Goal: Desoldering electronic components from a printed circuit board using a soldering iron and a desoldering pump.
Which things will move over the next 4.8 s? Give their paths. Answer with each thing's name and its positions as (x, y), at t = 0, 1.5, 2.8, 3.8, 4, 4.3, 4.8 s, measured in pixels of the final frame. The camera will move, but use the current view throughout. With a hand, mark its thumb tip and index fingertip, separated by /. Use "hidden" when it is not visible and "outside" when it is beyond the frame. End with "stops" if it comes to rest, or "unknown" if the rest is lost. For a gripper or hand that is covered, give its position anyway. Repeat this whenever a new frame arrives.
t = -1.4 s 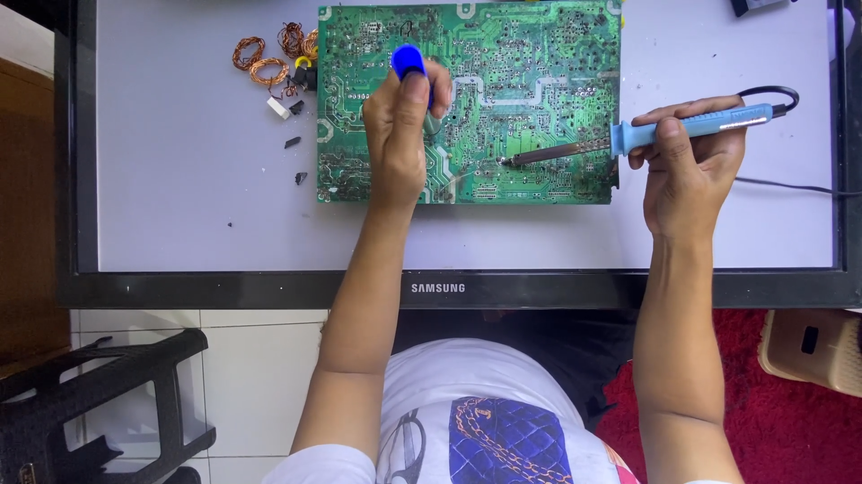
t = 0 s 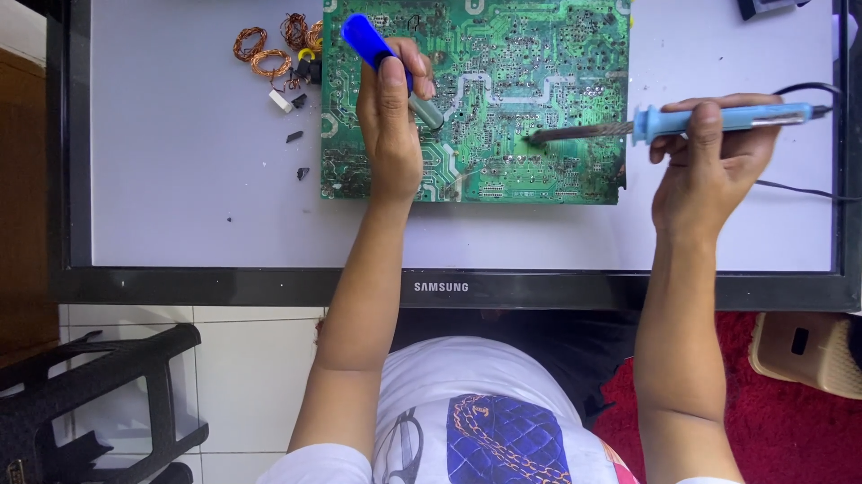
light blue soldering iron: (663, 125) (673, 134) (659, 117) (644, 89) (652, 97) (659, 101) (659, 110)
right hand: (709, 102)/(721, 110) (721, 112)/(733, 112) (696, 84)/(716, 90) (673, 56)/(690, 47) (685, 55)/(702, 64) (702, 60)/(708, 73) (687, 83)/(711, 73)

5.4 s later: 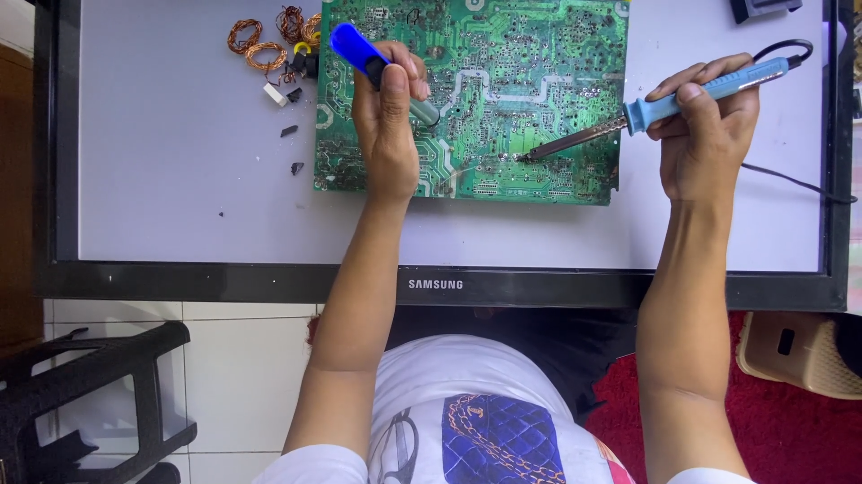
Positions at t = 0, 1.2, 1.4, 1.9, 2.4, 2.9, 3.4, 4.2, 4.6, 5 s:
light blue soldering iron: (651, 112) (648, 108) (668, 109) (663, 107) (661, 89) (652, 101) (645, 113) (644, 112) (654, 107) (641, 115)
left hand: (395, 74)/(414, 77) (394, 74)/(412, 78) (394, 75)/(412, 76) (393, 73)/(409, 76) (387, 70)/(405, 75) (381, 70)/(402, 71) (382, 70)/(403, 71) (388, 67)/(379, 38) (394, 63)/(390, 46) (396, 65)/(393, 51)
right hand: (684, 85)/(703, 79) (687, 83)/(692, 79) (720, 72)/(724, 77) (713, 69)/(718, 73) (712, 48)/(716, 54) (698, 58)/(701, 64) (675, 90)/(710, 60) (681, 66)/(706, 75) (697, 71)/(716, 77) (683, 79)/(699, 80)

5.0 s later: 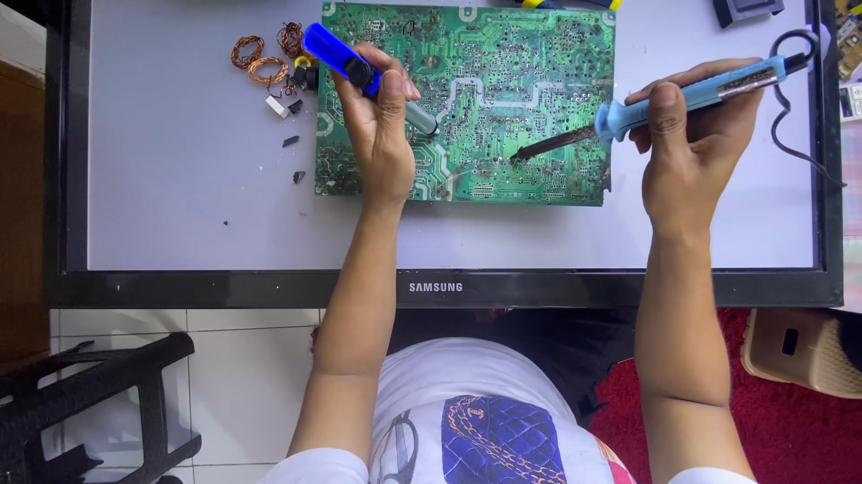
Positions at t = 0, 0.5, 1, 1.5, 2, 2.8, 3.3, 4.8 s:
blue and silver desoldering pump: (373, 83) (373, 84) (371, 82) (368, 84) (361, 74) (348, 91) stops
light blue soldering iron: (628, 117) (618, 132) (641, 124) (640, 132) (632, 141) (630, 130) (624, 124) (630, 110)
left hand: (393, 75)/(389, 62) (394, 77)/(388, 63) (391, 78)/(387, 63) (387, 76)/(381, 59) (371, 62)/(367, 47) (354, 80)/(352, 65) (357, 83)/(351, 69) (364, 88)/(357, 75)
right hand: (665, 82)/(682, 82) (637, 111)/(661, 103) (683, 91)/(702, 93) (692, 114)/(697, 120) (684, 118)/(686, 122) (681, 98)/(682, 111) (649, 99)/(674, 95) (667, 80)/(683, 87)

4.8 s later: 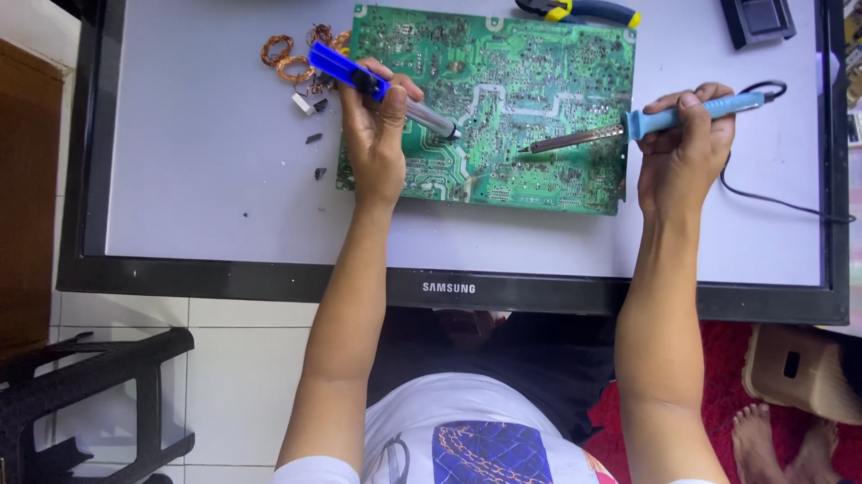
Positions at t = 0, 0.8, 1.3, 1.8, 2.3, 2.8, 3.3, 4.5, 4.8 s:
blue and silver desoldering pump: (385, 94) (391, 95) (398, 97) (396, 50) (413, 48) (389, 53) (391, 86) (400, 100) (397, 106)
light blue soldering iron: (648, 124) (666, 113) (675, 76) (694, 58) (701, 65) (658, 70) (629, 75) (613, 92) (617, 90)
left hand: (396, 87)/(390, 75) (403, 92)/(395, 77) (414, 96)/(403, 79) (418, 51)/(405, 31) (425, 43)/(416, 31) (402, 52)/(393, 37) (338, 89)/(404, 110) (358, 93)/(415, 124) (349, 89)/(410, 133)
right hand: (685, 96)/(700, 103) (725, 86)/(718, 94) (745, 40)/(729, 53) (770, 22)/(753, 27) (777, 26)/(762, 26) (719, 31)/(710, 38) (679, 39)/(677, 44) (617, 76)/(646, 65) (623, 74)/(652, 64)

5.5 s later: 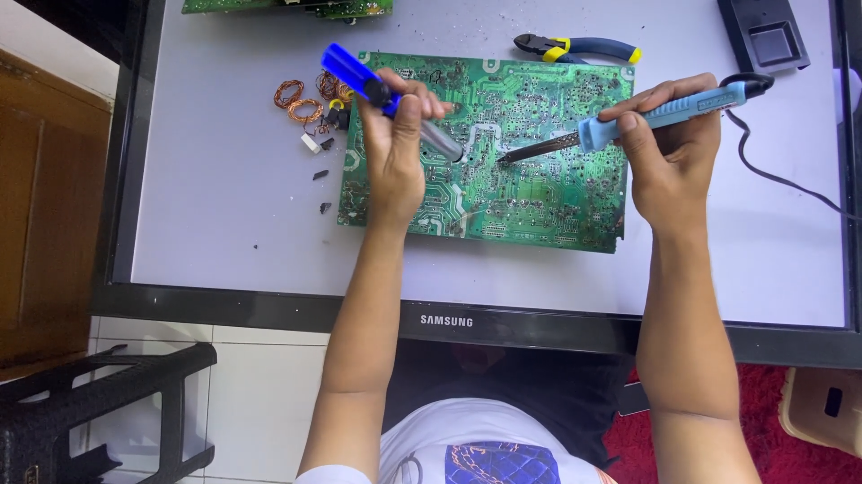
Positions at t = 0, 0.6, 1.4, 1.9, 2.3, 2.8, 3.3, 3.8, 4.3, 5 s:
blue and silver desoldering pump: (395, 105) (465, 111) (356, 121) (355, 121) (355, 119) (353, 119) (353, 118) (354, 120) (467, 101) (525, 119)
light blue soldering iron: (610, 129) (627, 131) (615, 122) (630, 122) (639, 115) (624, 119) (617, 127) (612, 137) (617, 128) (650, 123)
left hand: (406, 102)/(413, 87) (485, 107)/(482, 96) (365, 109)/(367, 104) (368, 110)/(369, 108) (366, 109)/(366, 104) (366, 109)/(366, 104) (365, 110)/(367, 104) (366, 109)/(367, 102) (490, 100)/(489, 85) (545, 131)/(537, 125)
right hand: (623, 110)/(651, 104) (646, 102)/(669, 100) (639, 95)/(658, 96) (661, 91)/(682, 90) (676, 86)/(690, 94) (657, 89)/(671, 95) (638, 101)/(671, 92) (622, 113)/(650, 111) (637, 104)/(668, 98) (682, 90)/(703, 96)

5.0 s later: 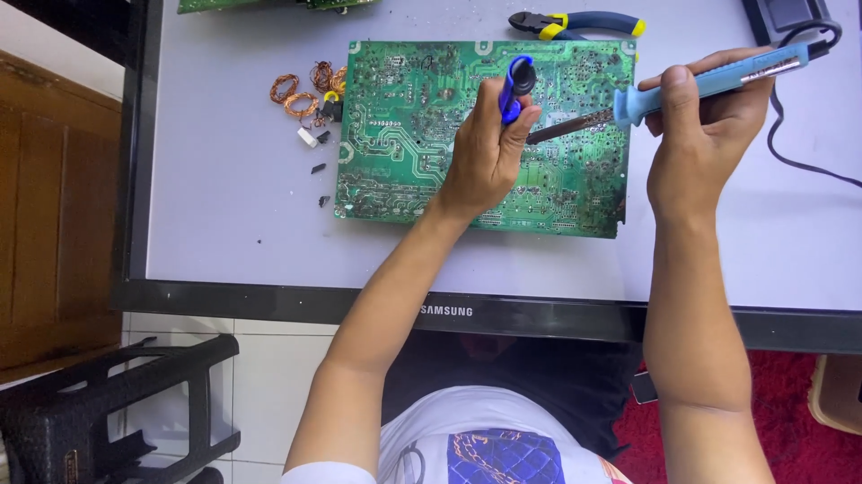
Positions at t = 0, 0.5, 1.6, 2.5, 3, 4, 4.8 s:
blue and silver desoldering pump: (512, 105) (366, 133) (344, 124) (438, 97) (481, 104) (389, 132) (397, 111)
light blue soldering iron: (644, 102) (633, 106) (604, 111) (615, 108) (637, 100) (620, 97) (645, 89)
left hand: (532, 116)/(525, 110) (311, 120)/(379, 147) (353, 118)/(360, 112) (462, 96)/(462, 83) (501, 108)/(505, 103) (348, 112)/(410, 154) (402, 106)/(422, 105)
right hand: (676, 65)/(700, 70) (663, 70)/(685, 71) (623, 87)/(649, 82) (639, 74)/(658, 78) (667, 65)/(692, 68) (653, 66)/(672, 67) (686, 55)/(696, 66)

